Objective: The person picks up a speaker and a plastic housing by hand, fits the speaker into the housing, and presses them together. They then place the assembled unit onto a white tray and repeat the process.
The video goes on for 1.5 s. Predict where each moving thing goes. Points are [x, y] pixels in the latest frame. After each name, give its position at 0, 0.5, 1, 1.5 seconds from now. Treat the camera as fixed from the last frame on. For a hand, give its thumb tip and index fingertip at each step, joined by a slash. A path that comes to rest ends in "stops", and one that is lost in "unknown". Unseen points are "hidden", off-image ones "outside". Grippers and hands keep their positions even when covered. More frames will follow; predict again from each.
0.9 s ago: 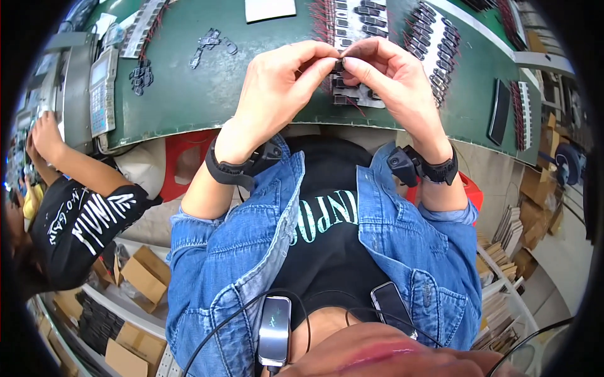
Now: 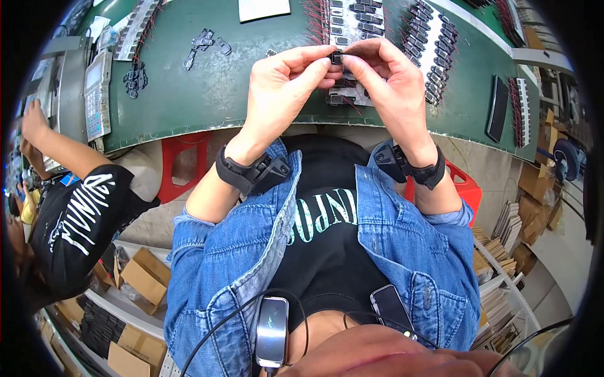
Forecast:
black speaker and plastic housing unit: [337, 58] [338, 58] [339, 60] [292, 42]
left hand: [326, 61]/[333, 46] [327, 62]/[333, 47] [329, 63]/[338, 51] [275, 44]/[280, 38]
right hand: [349, 60]/[348, 50] [350, 58]/[349, 49] [346, 61]/[344, 48] [363, 51]/[359, 40]

